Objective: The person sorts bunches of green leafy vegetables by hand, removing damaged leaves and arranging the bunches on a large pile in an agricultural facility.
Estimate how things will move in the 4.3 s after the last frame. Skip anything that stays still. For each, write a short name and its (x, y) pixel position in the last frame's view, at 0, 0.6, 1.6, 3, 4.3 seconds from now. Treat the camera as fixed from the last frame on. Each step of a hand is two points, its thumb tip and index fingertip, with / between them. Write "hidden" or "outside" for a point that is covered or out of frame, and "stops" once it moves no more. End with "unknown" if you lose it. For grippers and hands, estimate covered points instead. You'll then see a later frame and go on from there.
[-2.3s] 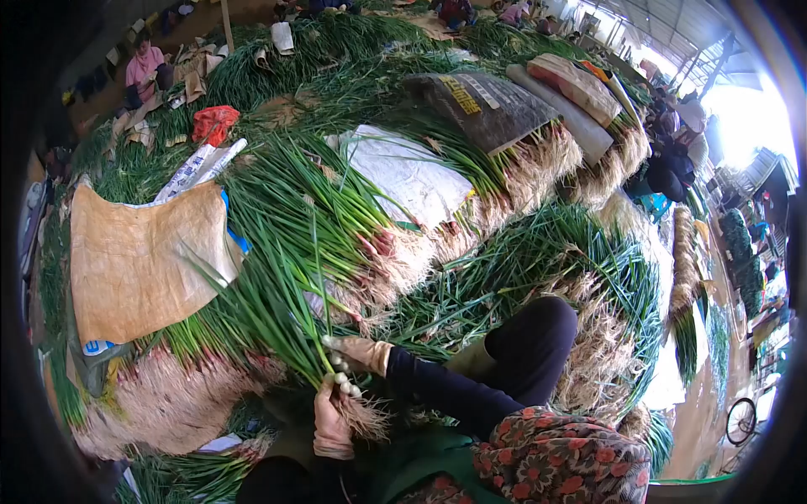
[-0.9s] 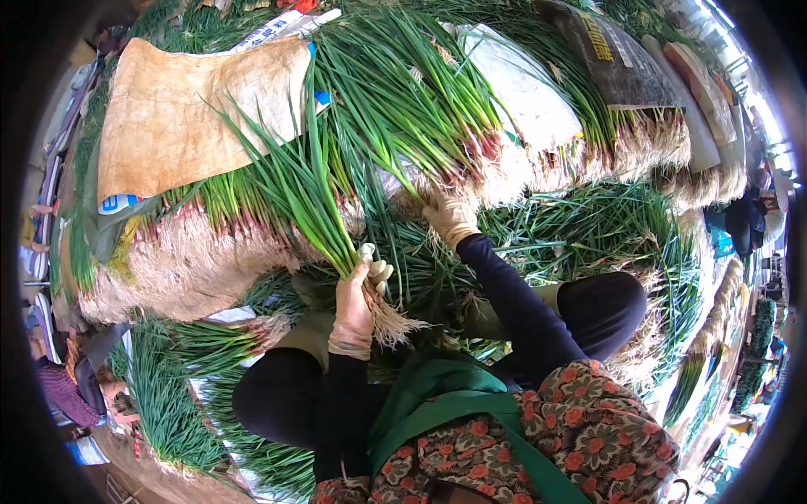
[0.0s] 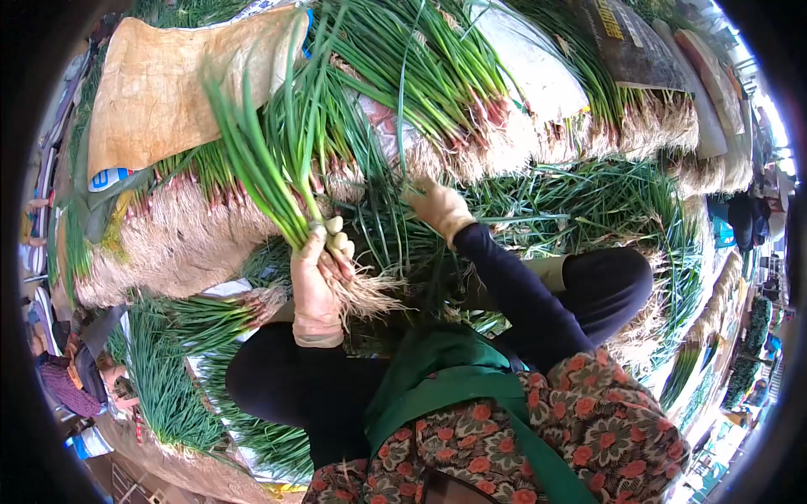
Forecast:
bunch of green onions: (280, 192) (305, 184) (297, 178) (365, 171) (324, 180)
left hand: (317, 227)/(332, 224) (349, 221)/(362, 215) (348, 222)/(362, 215) (403, 220)/(410, 211) (370, 221)/(382, 207)
right hand: (408, 198)/(416, 187) (433, 156)/(442, 150) (454, 127)/(470, 106) (688, 290)/(692, 290) (426, 204)/(421, 196)

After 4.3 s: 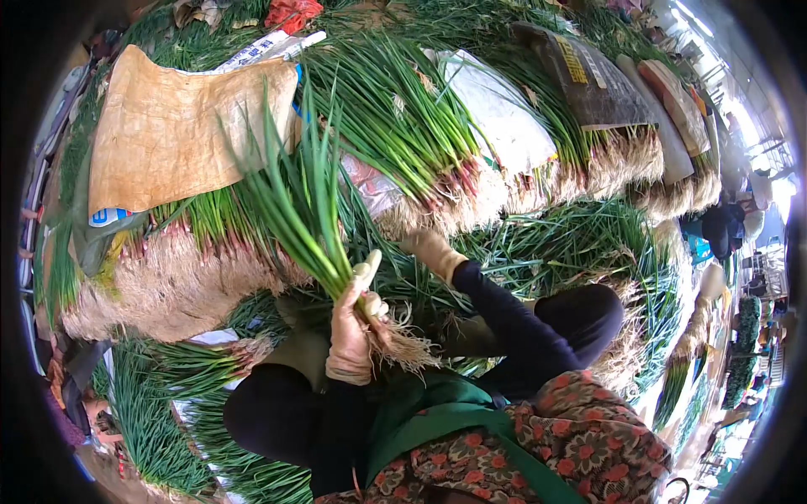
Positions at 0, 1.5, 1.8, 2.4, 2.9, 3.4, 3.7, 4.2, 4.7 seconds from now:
bunch of green onions: (315, 242) (338, 243) (323, 243) (331, 245) (329, 244) (319, 240) (318, 241) (326, 240) (307, 246)
small clump of green onions: hidden hidden hidden hidden hidden (399, 171) (367, 195) stops
left hand: (357, 280)/(367, 267) (376, 286)/(385, 290) (367, 285)/(376, 267) (367, 276)/(375, 272) (365, 277)/(377, 282) (352, 272)/(371, 263) (354, 269)/(373, 265) (358, 275)/(377, 289) (348, 274)/(356, 267)
right hand: (406, 260)/(401, 253) (380, 226)/(378, 238) (390, 297)/(390, 286) (390, 301)/(391, 290) (381, 232)/(382, 239) (405, 220)/(408, 209) (395, 258)/(400, 250) (364, 255)/(365, 254) (399, 242)/(410, 237)

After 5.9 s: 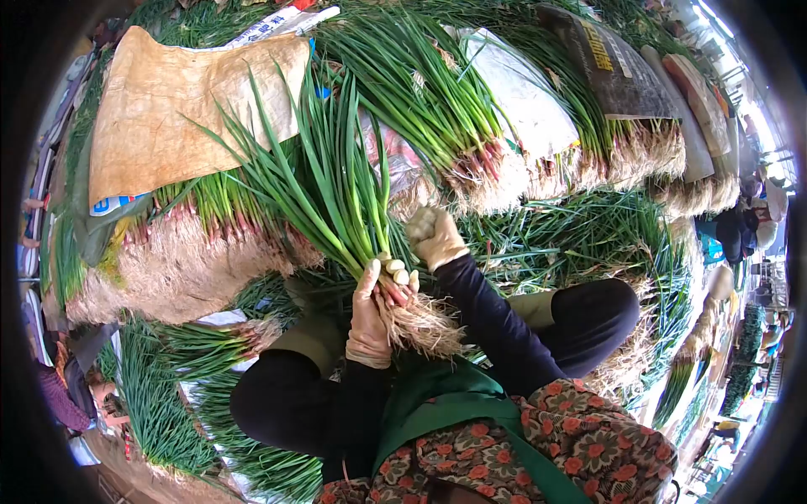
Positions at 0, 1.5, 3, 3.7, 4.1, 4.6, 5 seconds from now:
bunch of green onions: (343, 224) (342, 225) (346, 221) (321, 217) (326, 221) (340, 226) (335, 230)
small clump of green onions: hidden hidden hidden (439, 140) (432, 156) (395, 204) (395, 204)
left hand: (371, 259)/(390, 258) (385, 261)/(400, 255) (391, 262)/(402, 258) (353, 256)/(368, 241) (367, 258)/(391, 245) (387, 260)/(404, 251) (381, 266)/(395, 270)
right hand: (421, 203)/(420, 218) (410, 255)/(406, 253) (390, 229)/(387, 227) (450, 196)/(456, 175) (449, 198)/(452, 175) (423, 212)/(429, 206) (383, 239)/(389, 240)

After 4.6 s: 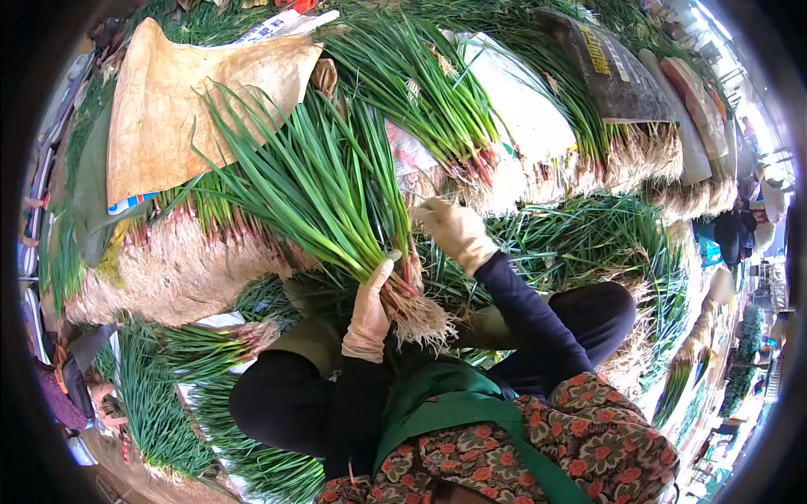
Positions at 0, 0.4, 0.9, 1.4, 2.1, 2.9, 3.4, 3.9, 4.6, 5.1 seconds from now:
bunch of green onions: (338, 229) (333, 234) (333, 231) (333, 229) (313, 231) (346, 223) (342, 222) (351, 226) (342, 221) (348, 224)
left hand: (385, 263)/(401, 255) (379, 270)/(393, 273) (358, 270)/(389, 260) (353, 270)/(380, 263) (322, 294)/(353, 256) (368, 274)/(391, 270) (367, 264)/(397, 252) (385, 268)/(407, 260) (375, 266)/(397, 255) (386, 265)/(400, 263)
right hand: (420, 216)/(426, 211) (381, 243)/(386, 244) (398, 239)/(400, 230) (405, 226)/(395, 236) (396, 245)/(402, 238) (384, 243)/(375, 252) (479, 176)/(485, 168) (417, 241)/(416, 231) (448, 168)/(455, 169) (417, 222)/(419, 222)

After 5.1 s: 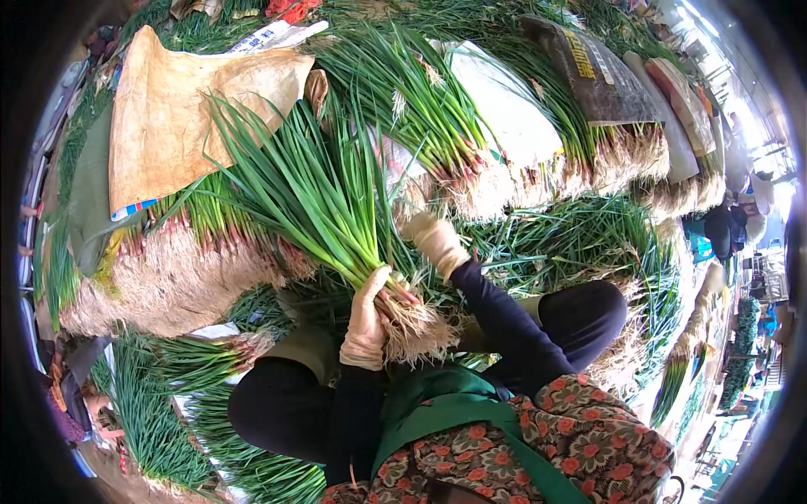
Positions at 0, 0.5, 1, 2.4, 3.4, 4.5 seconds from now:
left hand: (378, 271)/(392, 269) (376, 273)/(390, 279) (356, 274)/(381, 254) (369, 273)/(397, 262) (349, 270)/(381, 253) (349, 271)/(388, 261)
right hand: (407, 229)/(409, 229) (409, 252)/(407, 243) (456, 175)/(465, 150) (379, 223)/(389, 226) (438, 184)/(453, 172) (390, 265)/(389, 264)

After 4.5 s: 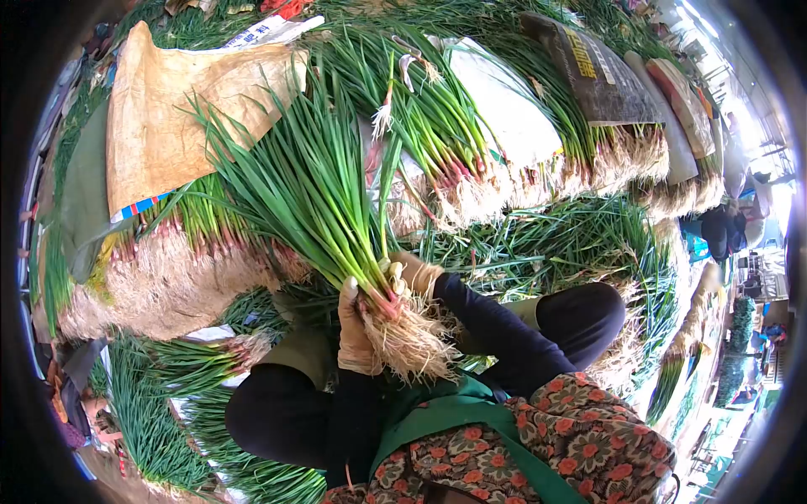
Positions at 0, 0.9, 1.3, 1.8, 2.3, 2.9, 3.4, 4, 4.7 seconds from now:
bunch of green onions: (335, 237) (341, 236) (336, 236) (338, 235) (326, 232) (326, 229) (327, 230) (329, 216) (339, 232)
pale tying strip with root scraps: (417, 68) (417, 68) (417, 68) (417, 68) (417, 68) (417, 68) (417, 68) (403, 46) (669, 299)
left hand: (347, 278)/(386, 267) (361, 273)/(386, 272) (347, 281)/(379, 272) (354, 277)/(391, 262) (347, 284)/(381, 260) (358, 275)/(383, 261) (358, 274)/(384, 265) (360, 266)/(389, 262) (363, 282)/(393, 276)
right hand: (387, 268)/(386, 267) (391, 258)/(385, 254) (385, 244)/(381, 249) (406, 165)/(406, 169) (407, 173)/(409, 168) (418, 224)/(429, 218) (436, 185)/(442, 165) (400, 78)/(400, 69) (684, 298)/(686, 294)

